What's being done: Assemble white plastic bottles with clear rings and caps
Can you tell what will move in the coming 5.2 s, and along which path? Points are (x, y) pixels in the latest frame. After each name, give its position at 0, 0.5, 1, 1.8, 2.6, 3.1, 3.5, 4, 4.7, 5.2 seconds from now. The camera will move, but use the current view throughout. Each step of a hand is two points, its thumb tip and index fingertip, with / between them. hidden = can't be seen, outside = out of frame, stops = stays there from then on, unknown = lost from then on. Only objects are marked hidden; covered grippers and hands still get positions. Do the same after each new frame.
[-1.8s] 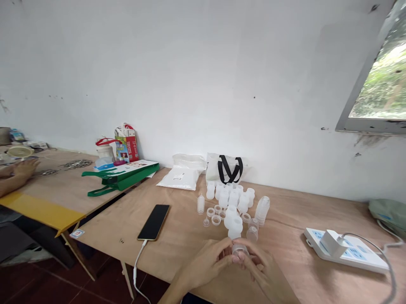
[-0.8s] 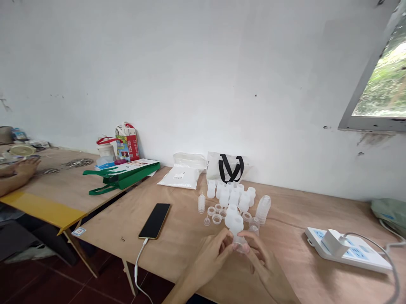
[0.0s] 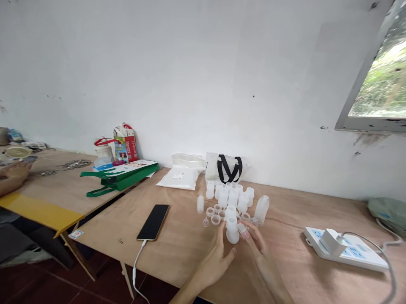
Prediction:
white plastic bottle: (232, 231) (228, 236) (228, 242) (226, 243) (226, 246) (225, 248) (228, 248) (226, 248) (228, 259) (229, 248)
clear ring with nipple: (243, 231) (243, 233) (247, 239) (247, 244) (246, 248) (246, 251) (248, 251) (246, 250) (246, 255) (248, 246)
left hand: (235, 250)/(226, 222) (232, 244)/(231, 224) (233, 253)/(230, 229) (233, 248)/(228, 237) (234, 253)/(230, 239) (234, 254)/(230, 241) (237, 258)/(233, 243) (236, 255)/(232, 240) (240, 269)/(241, 254) (238, 263)/(237, 237)
right hand: (246, 232)/(241, 223) (245, 233)/(241, 224) (248, 245)/(242, 232) (250, 248)/(244, 240) (247, 252)/(242, 239) (244, 257)/(239, 245) (250, 257)/(245, 240) (246, 259)/(243, 244) (244, 251)/(235, 248) (246, 252)/(241, 236)

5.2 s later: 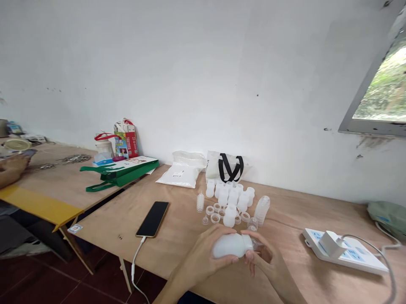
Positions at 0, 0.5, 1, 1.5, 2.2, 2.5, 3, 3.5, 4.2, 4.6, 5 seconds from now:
white plastic bottle: (229, 247) (229, 241) (231, 247) (220, 235) (221, 248) (217, 241) (211, 244) (221, 245) (220, 248) (219, 251) (209, 260)
clear ring with nipple: (248, 245) (237, 234) (240, 242) (237, 229) (237, 248) (234, 240) (229, 247) (237, 246) (238, 249) (237, 252) (228, 262)
clear dome cap: (252, 230) (252, 230) (252, 236) (257, 230) (246, 243) (244, 243) (238, 249) (246, 246) (250, 250) (248, 252) (238, 262)
left hand: (239, 262)/(237, 236) (233, 259)/(231, 240) (237, 266)/(235, 246) (225, 245)/(221, 228) (227, 263)/(226, 235) (227, 257)/(225, 230) (223, 264)/(222, 238) (230, 263)/(227, 238) (233, 267)/(227, 241) (233, 269)/(226, 246) (224, 268)/(220, 255)
right hand: (247, 251)/(241, 235) (254, 236)/(250, 226) (254, 238)/(250, 227) (260, 232)/(257, 226) (253, 247)/(248, 236) (250, 250)/(245, 239) (245, 258)/(240, 245) (247, 254)/(242, 242) (252, 257)/(246, 243) (252, 262)/(244, 245) (243, 272)/(234, 257)

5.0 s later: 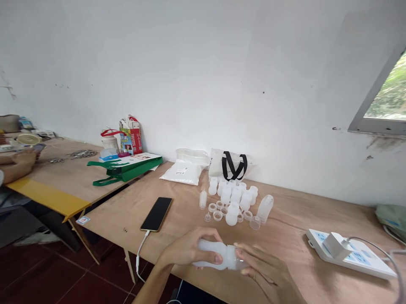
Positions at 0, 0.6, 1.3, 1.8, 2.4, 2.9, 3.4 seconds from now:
white plastic bottle: (212, 255) (233, 250) (286, 233) (277, 227) (291, 237) (290, 234) (289, 234)
clear ring with nipple: (231, 258) (252, 248) (297, 232) (288, 237) (300, 231) (295, 225) (295, 226)
clear dome cap: (241, 258) (262, 247) (305, 233) (295, 242) (306, 228) (299, 221) (298, 222)
left hand: (226, 263)/(223, 251) (248, 270)/(240, 241) (251, 279)/(250, 259) stops
right hand: (245, 268)/(237, 254) (260, 257)/(248, 239) (293, 231)/(298, 227) (288, 239)/(291, 237) (297, 231)/(305, 225) (289, 230)/(304, 221) (290, 231)/(310, 217)

